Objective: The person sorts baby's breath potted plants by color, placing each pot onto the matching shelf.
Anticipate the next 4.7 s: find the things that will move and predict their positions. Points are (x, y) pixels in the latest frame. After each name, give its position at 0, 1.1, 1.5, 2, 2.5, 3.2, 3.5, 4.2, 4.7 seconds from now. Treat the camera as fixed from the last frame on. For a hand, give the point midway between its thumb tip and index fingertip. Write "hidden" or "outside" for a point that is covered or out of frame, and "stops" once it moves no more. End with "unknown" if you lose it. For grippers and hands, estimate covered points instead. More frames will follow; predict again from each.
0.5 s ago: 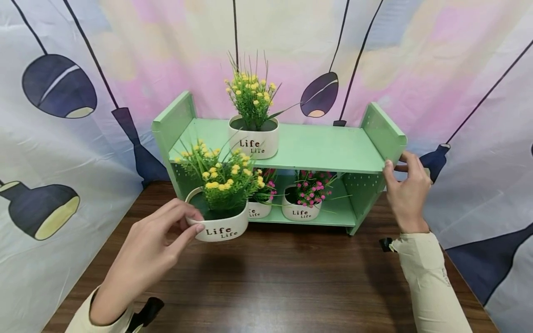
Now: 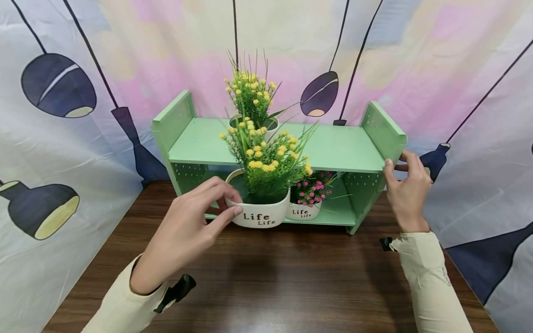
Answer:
white pot of yellow baby's breath: (261, 190) (326, 147) (325, 130) (323, 124) stops
left hand: (233, 210) (299, 160) (304, 140) (305, 131) (304, 132) (306, 130) (305, 130) (299, 139) (230, 159)

